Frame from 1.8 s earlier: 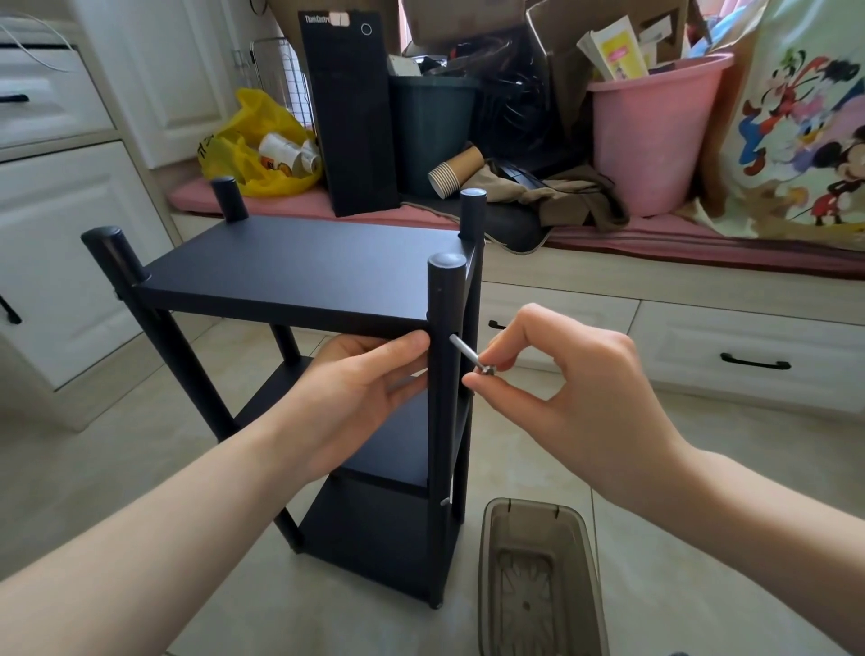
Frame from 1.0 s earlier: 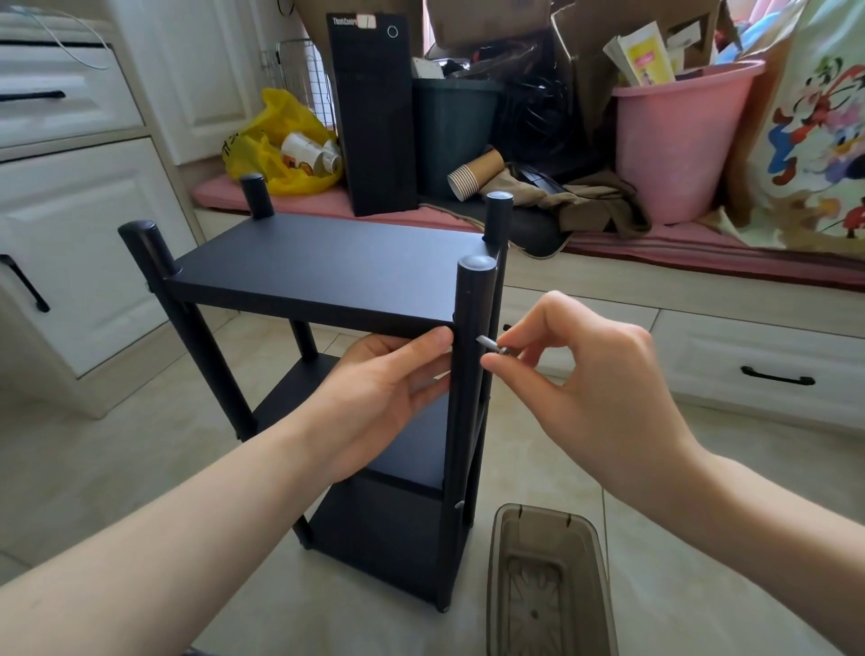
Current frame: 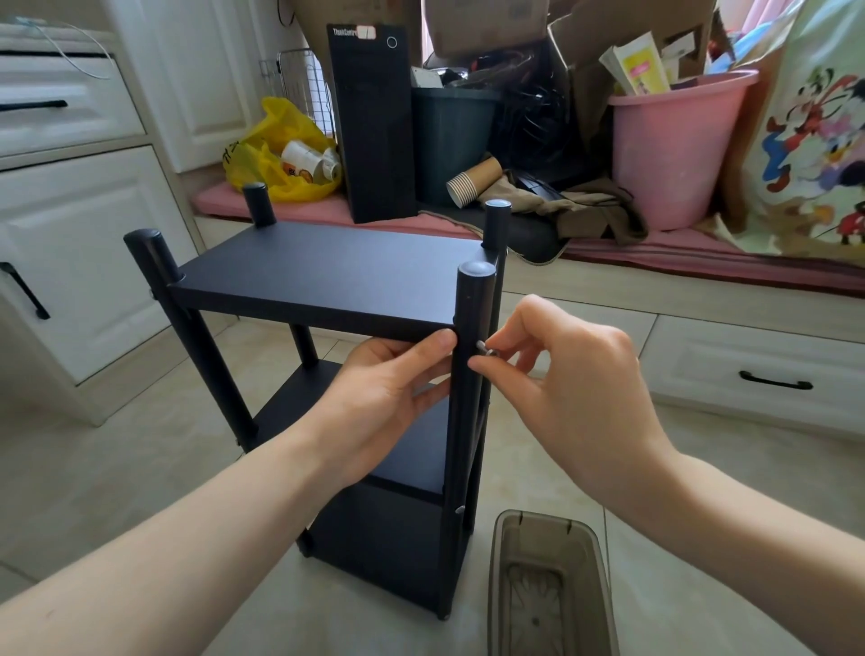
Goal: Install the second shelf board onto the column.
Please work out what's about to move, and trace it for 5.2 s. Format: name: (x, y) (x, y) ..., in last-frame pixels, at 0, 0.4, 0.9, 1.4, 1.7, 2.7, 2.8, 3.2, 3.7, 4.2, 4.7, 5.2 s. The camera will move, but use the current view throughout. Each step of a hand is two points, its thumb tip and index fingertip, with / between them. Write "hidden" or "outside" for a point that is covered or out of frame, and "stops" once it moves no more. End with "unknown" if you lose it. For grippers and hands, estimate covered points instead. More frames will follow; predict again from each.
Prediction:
black three-tier shelf rack: (368, 403) (365, 405) (364, 406) (365, 405) (367, 405) (369, 406) (369, 406) (369, 408) (367, 406) (366, 404) (372, 410) (400, 403)
left hand: (449, 331)/(473, 324) (446, 335)/(473, 328) (446, 330)/(471, 324) (447, 319)/(473, 321) (445, 321)/(473, 320) (451, 327)/(473, 326) (451, 329)/(473, 327) (449, 329)/(472, 331) (449, 327)/(470, 326) (481, 352)/(471, 322) (487, 343)/(464, 324) (475, 340)/(460, 326)
right hand: (469, 361)/(493, 353) (465, 360)/(489, 356) (461, 343)/(499, 357) (485, 342)/(481, 355) (486, 339)/(488, 355) (487, 346)/(494, 351) (492, 343)/(495, 350) (493, 346)/(499, 353) (484, 338)/(496, 351) (485, 334)/(491, 341) (523, 437)/(524, 448) (533, 618)/(532, 616)

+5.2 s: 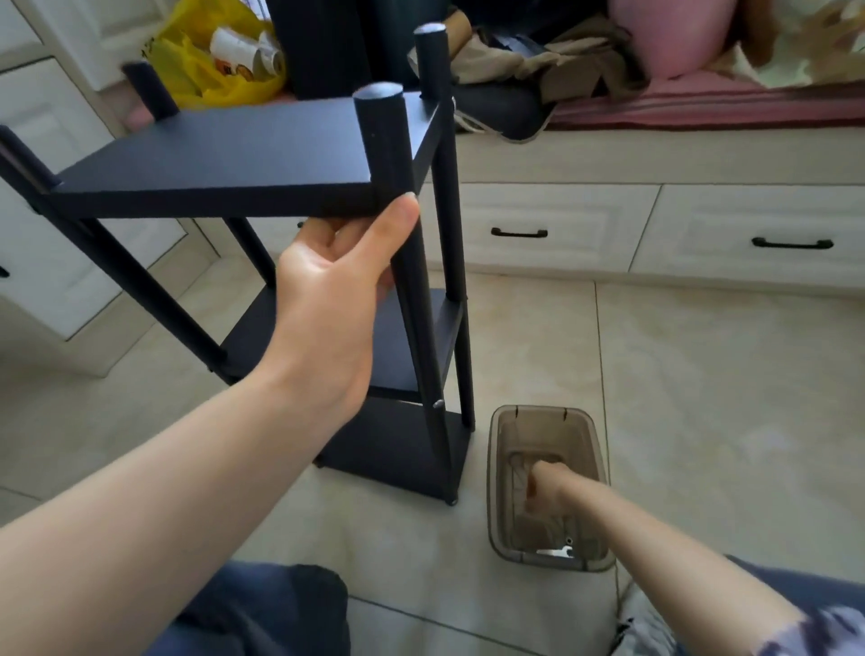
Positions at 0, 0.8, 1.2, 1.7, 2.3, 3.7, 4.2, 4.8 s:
black three-tier shelf rack: (331, 298) (344, 290) (342, 286) (325, 288) (300, 302) (221, 276) (194, 332) (328, 375)
translucent brown plastic bin: (547, 487) (547, 487) (575, 479) (495, 449) stops
left hand: (406, 209)/(393, 197) (410, 207)/(399, 200) (411, 204)/(398, 201) (410, 207)/(397, 195) (431, 173)/(390, 258) (169, 47)/(191, 88) outside/(49, 256) (193, 420)/(208, 398)
right hand: (531, 496)/(530, 494) (555, 521)/(551, 514) (571, 490)/(564, 487) (550, 437)/(554, 443) (463, 287)/(460, 297) (312, 185)/(309, 219) (204, 202)/(223, 236) (289, 335)/(304, 349)

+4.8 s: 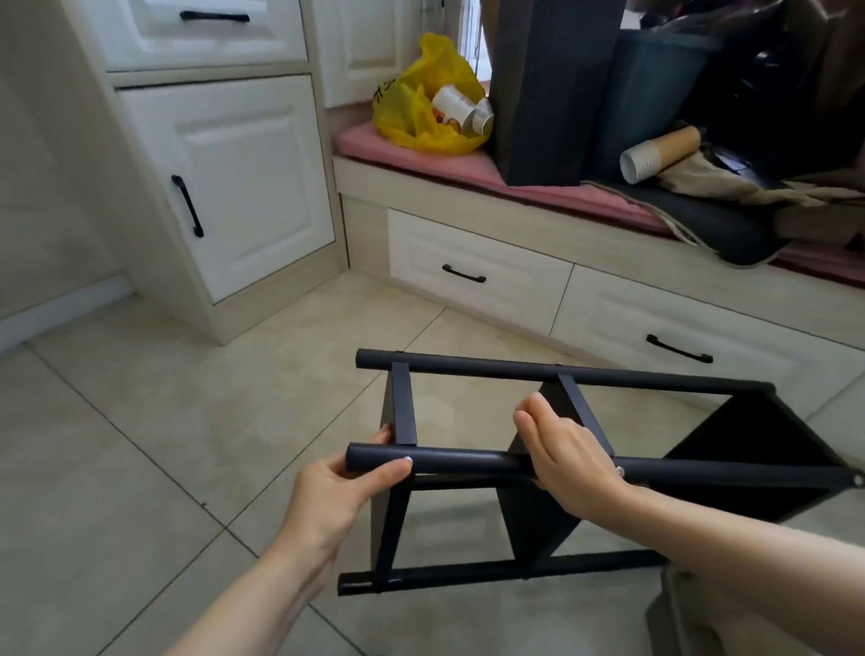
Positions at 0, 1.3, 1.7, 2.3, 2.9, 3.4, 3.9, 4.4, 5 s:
black three-tier shelf rack: (554, 473) (553, 483) (546, 477) (529, 474) (533, 485) (535, 487) stops
silver bolt: hidden (421, 526) (421, 526) (421, 526) (421, 526) (421, 526) (421, 526) (425, 545) (421, 556)
left hand: (411, 475)/(401, 443) (427, 531)/(393, 522) (451, 547)/(392, 516) (444, 557)/(382, 538) (442, 582)/(401, 483) (448, 573)/(428, 505) (445, 597)/(431, 506) (433, 576)/(430, 511) (430, 580)/(417, 548)
right hand: (515, 411)/(514, 427) (426, 392)/(442, 413) (414, 381)/(431, 395) (415, 395)/(426, 407) (415, 405)/(428, 419) stops

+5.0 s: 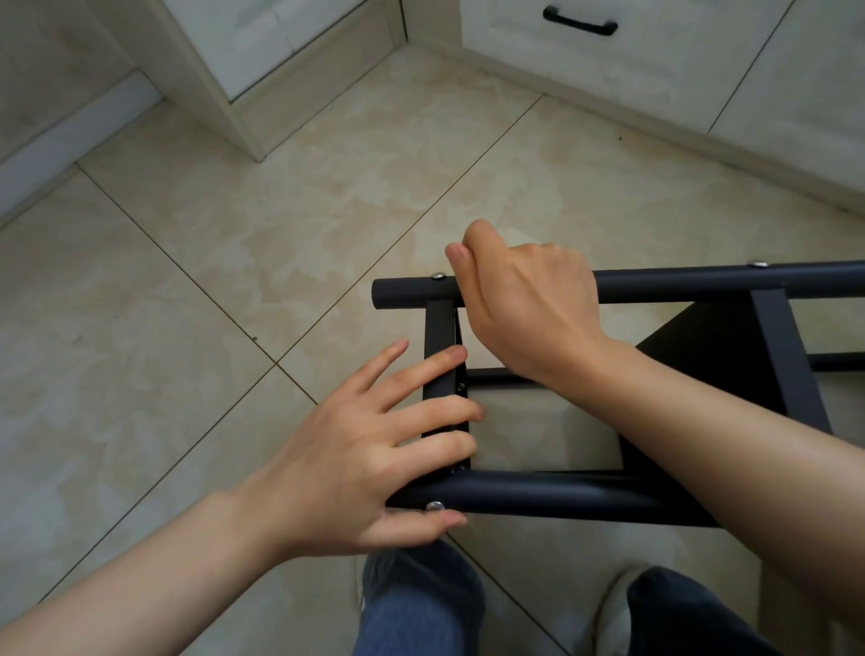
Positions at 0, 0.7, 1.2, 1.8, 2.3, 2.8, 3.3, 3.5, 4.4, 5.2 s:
black three-tier shelf rack: (679, 392) (672, 403) (713, 405) (706, 403) (699, 402) (691, 396) (683, 399) stops
silver bolt: (435, 506) (428, 524) (439, 543) (439, 529) (439, 525) (440, 518) (443, 513) stops
left hand: (466, 495)/(455, 443) (465, 498)/(473, 428) (473, 510)/(463, 371) (455, 490)/(466, 392) (458, 489)/(469, 396) (462, 485)/(463, 392) stops
right hand: (459, 239)/(482, 265) (457, 267)/(469, 280) (506, 423)/(535, 432) (510, 420)/(534, 426) (498, 402)/(498, 420) (499, 443)/(490, 435) (448, 430)/(443, 444) (444, 445)/(438, 454) (441, 454)/(451, 469) (442, 451)/(440, 469)

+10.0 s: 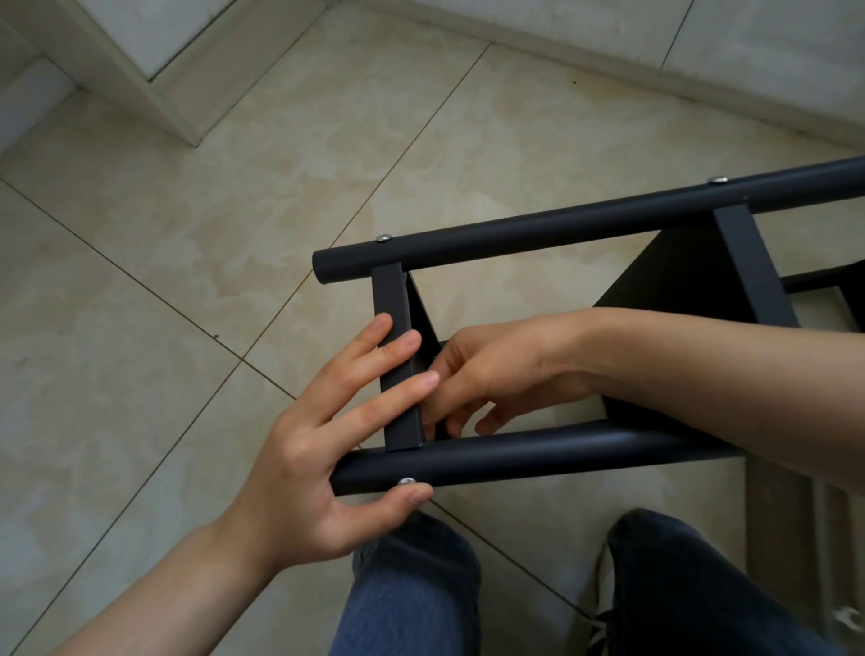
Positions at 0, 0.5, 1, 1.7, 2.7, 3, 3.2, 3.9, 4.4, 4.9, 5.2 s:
black three-tier shelf rack: (654, 335) (655, 335) (658, 336) (659, 336) (647, 334) (658, 336) (684, 343) (765, 351) (803, 259) (844, 18) hidden
silver bolt: (407, 480) (407, 480) (406, 481) (406, 483) (408, 481) (409, 475) (407, 462) hidden hidden hidden hidden
left hand: (434, 454)/(422, 357) (434, 452)/(421, 359) (433, 451)/(420, 358) (437, 452)/(420, 361) (437, 450)/(424, 357) (435, 458)/(422, 359) (431, 465)/(384, 338) (397, 399)/(370, 322) (399, 228)/(367, 161) unknown
right hand: (413, 424)/(418, 441) (419, 430)/(419, 441) (411, 424)/(426, 445) (412, 430)/(417, 448) (413, 432)/(426, 448) (421, 399)/(422, 437) (453, 411)/(470, 444) (645, 374)/(590, 339) (712, 258)/(615, 207) outside unknown

